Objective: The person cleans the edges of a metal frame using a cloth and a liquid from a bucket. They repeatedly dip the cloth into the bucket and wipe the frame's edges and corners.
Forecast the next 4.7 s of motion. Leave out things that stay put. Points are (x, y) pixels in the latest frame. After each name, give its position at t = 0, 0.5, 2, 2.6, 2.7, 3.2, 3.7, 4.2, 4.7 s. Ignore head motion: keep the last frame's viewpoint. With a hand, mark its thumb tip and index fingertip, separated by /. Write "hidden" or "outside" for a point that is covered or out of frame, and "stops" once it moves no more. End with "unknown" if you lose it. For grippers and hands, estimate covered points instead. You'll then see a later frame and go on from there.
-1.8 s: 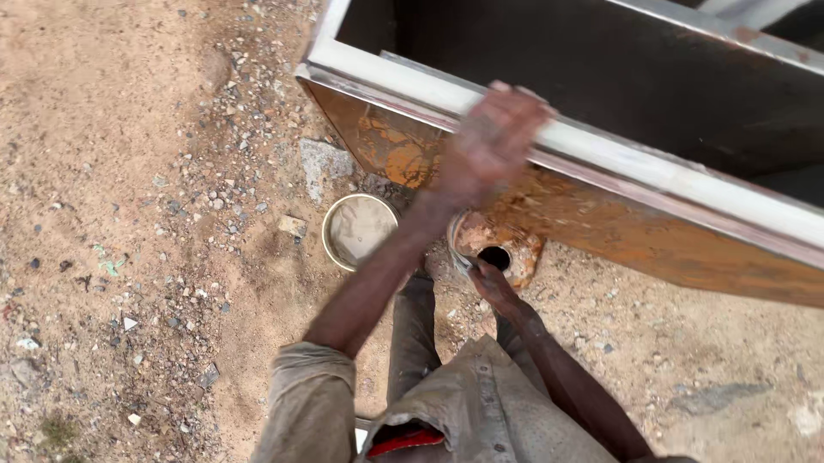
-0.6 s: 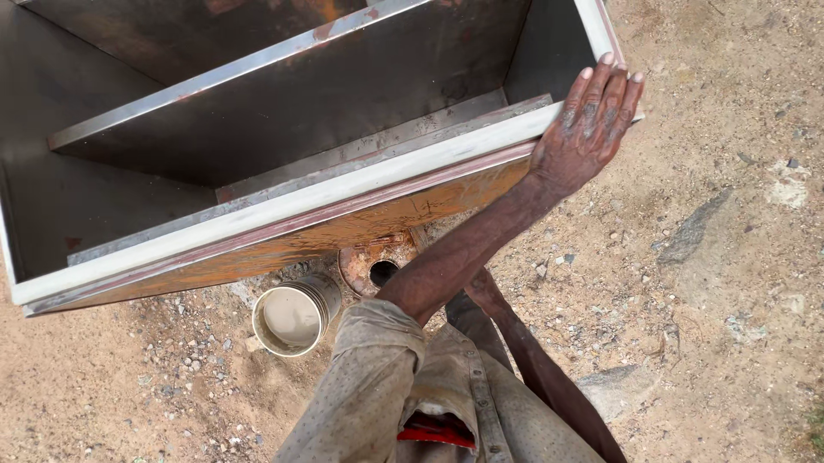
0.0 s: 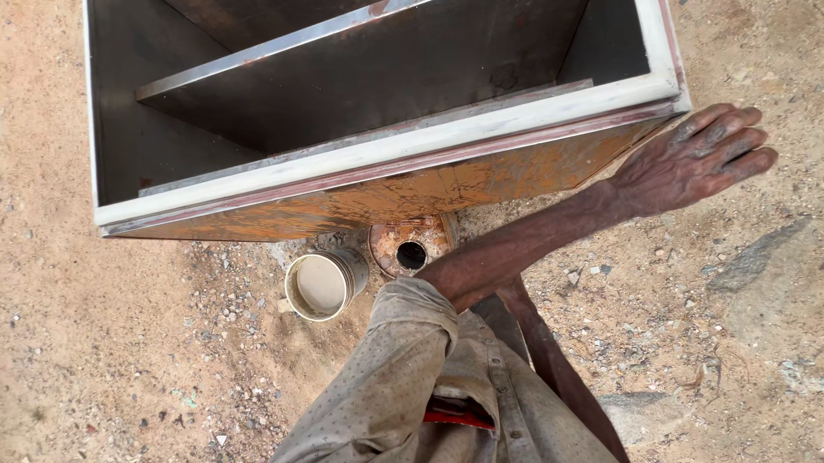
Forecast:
teal cloth: hidden hidden hidden hidden hidden hidden hidden (390, 263) (302, 309)
dark grey sandpaper piece: hidden hidden (641, 97) (512, 157) (647, 116) (572, 145) (506, 152) (331, 183) (271, 188)
left hand: (750, 137)/outside (618, 132)/(665, 99) (416, 212)/(442, 209) (409, 225)/(431, 218) (406, 227)/(430, 223) (409, 219)/(432, 215) (425, 217)/(446, 212) (393, 267)/(391, 250) (307, 302)/(304, 294)
right hand: (470, 263)/(485, 239) (481, 251)/(476, 238) (583, 135)/(639, 80) (506, 205)/(522, 144) (589, 151)/(644, 101) (544, 179)/(572, 125) (495, 190)/(505, 130) (343, 201)/(329, 155) (281, 201)/(254, 161)

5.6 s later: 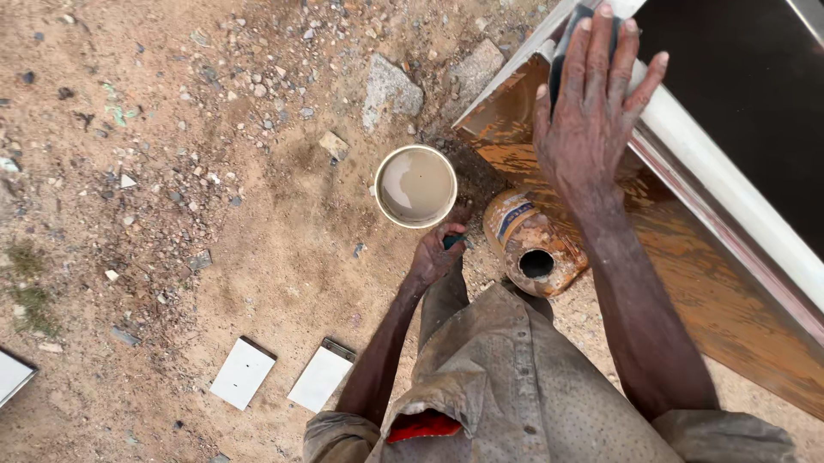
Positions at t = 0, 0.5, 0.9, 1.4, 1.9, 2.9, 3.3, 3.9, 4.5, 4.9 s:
teal cloth: (452, 240) (454, 240) (467, 233) (479, 242) (470, 238) (473, 247) (473, 242) (483, 258) (491, 299) (508, 310)
dark grey sandpaper piece: (575, 54) (619, 106) (578, 56) (602, 77) (607, 94) (612, 88) (587, 65) (656, 187) (809, 365) (807, 359)
left hand: (462, 245)/(461, 233) (469, 238)/(466, 224) (482, 239)/(478, 224) (494, 245)/(490, 225) (488, 241)/(481, 225) (487, 253)/(484, 237) (488, 248)/(485, 233) (499, 258)/(501, 245) (509, 294)/(507, 282) (521, 310)/(520, 296)
right hand: (555, 103)/(605, 52) (577, 113)/(635, 62) (553, 94)/(604, 35) (565, 114)/(602, 41) (569, 128)/(620, 64) (586, 114)/(636, 57) (580, 99)/(625, 47) (633, 187)/(701, 152) (801, 375)/outside (787, 372)/outside

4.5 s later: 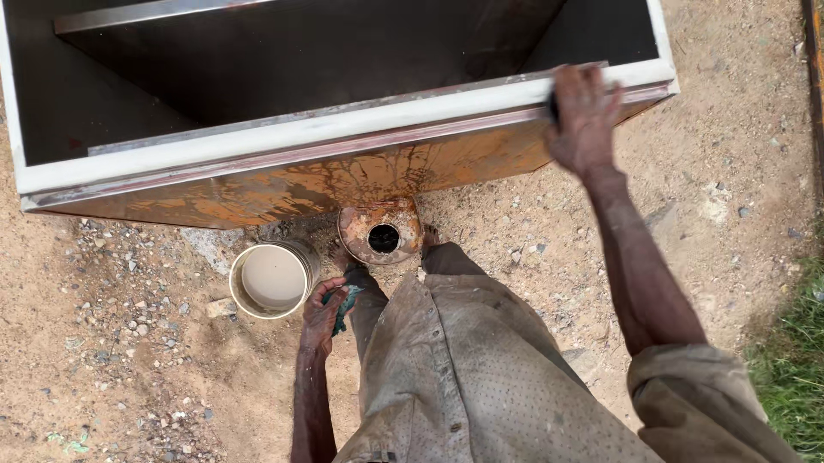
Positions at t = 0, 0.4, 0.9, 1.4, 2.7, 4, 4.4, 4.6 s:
teal cloth: (341, 305) (366, 296) (367, 301) (376, 297) (310, 298) (364, 292) (339, 299) (305, 312)
dark grey sandpaper piece: (555, 105) (544, 105) (546, 102) (553, 113) (156, 168) (448, 98) (325, 109) (126, 191)
left hand: (346, 289)/(344, 281) (372, 286)/(368, 277) (375, 290)/(370, 278) (384, 292)/(376, 280) (316, 295)/(307, 287) (373, 285)/(364, 275) (348, 293)/(340, 283) (314, 308)/(305, 300)
right hand: (563, 115)/(583, 59) (549, 125)/(572, 69) (536, 124)/(574, 72) (537, 147)/(560, 103) (172, 183)/(138, 145) (459, 153)/(430, 111) (343, 151)/(308, 120) (145, 170)/(70, 165)

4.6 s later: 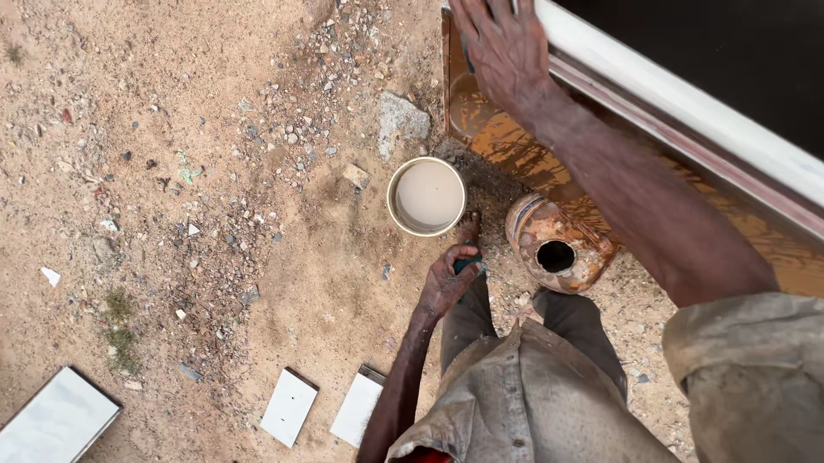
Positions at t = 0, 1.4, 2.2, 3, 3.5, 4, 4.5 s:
teal cloth: (465, 264) (443, 277) (422, 210) outside outside hidden hidden
dark grey sandpaper piece: (467, 54) (554, 282) (445, 216) (492, 263) (491, 272) (520, 287) (578, 313)
left hand: (477, 268)/(473, 254) (442, 260)/(444, 259) (432, 198)/(434, 199) (570, 19)/outside (523, 5)/outside (794, 208)/outside outside
right hand: (493, 48)/outside (558, 288)/(559, 272) (442, 211)/(446, 208) (489, 262)/(491, 253) (488, 266)/(489, 255) (520, 282)/(519, 270) (582, 311)/(581, 299)

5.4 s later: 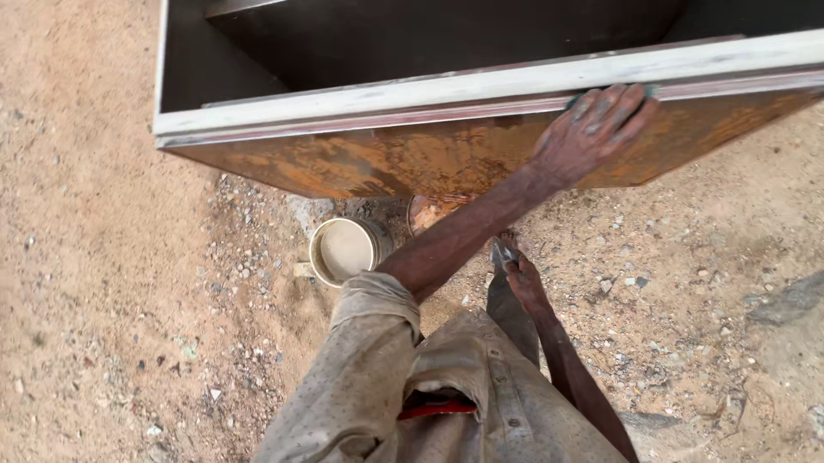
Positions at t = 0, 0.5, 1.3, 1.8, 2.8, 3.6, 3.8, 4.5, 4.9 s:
teal cloth: (613, 94) (274, 119) (318, 276) (364, 286) (366, 267) (340, 271) (346, 279) (356, 275) (355, 274)
dark grey sandpaper piece: (502, 255) (477, 265) (335, 168) (249, 122) (234, 107) (246, 116) (230, 104) (266, 111) (233, 113)
left hand: (620, 119)/(679, 84) (273, 133)/(273, 109) (298, 268)/(308, 262) (350, 273)/(354, 264) (352, 254)/(359, 246) (325, 256)/(334, 248) (332, 263)/(341, 255) (342, 260)/(351, 251) (341, 258)/(348, 250)
right hand: (501, 254)/(501, 235) (472, 261)/(473, 253) (329, 182)/(340, 156) (277, 125)/(224, 114) (266, 121)/(229, 96) (270, 130)/(235, 105) (255, 117)/(214, 102) (295, 117)/(242, 99) (268, 125)/(227, 97)

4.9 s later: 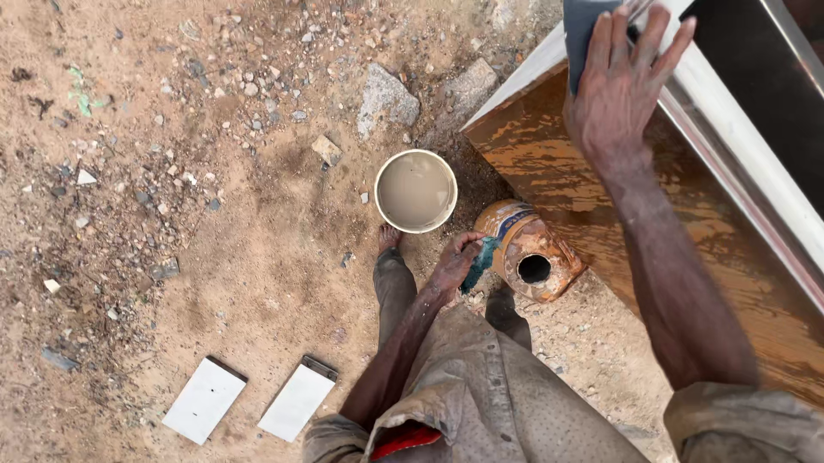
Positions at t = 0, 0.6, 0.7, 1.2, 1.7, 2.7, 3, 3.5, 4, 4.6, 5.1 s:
teal cloth: (480, 262) (473, 255) (485, 253) (685, 325) hidden hidden hidden hidden hidden hidden hidden
dark grey sandpaper piece: (586, 36) (729, 208) (757, 276) outside (756, 368) (816, 412) outside outside outside outside outside
left hand: (483, 239)/(488, 234) (481, 231)/(484, 229) (501, 231)/(500, 225) (685, 334)/(698, 323) (734, 356)/(768, 383) (735, 357)/(760, 381) (718, 349)/(741, 370) (729, 355)/(754, 377) (716, 352)/(750, 377) (721, 351)/(750, 372) (707, 339)/(729, 360)
right hand: (590, 85)/(618, 29) (725, 223)/(769, 193) (747, 289)/(786, 268) (803, 442)/outside (759, 380)/(782, 379) (784, 432)/outside (816, 427)/outside (820, 441)/outside (820, 440)/outside outside outside

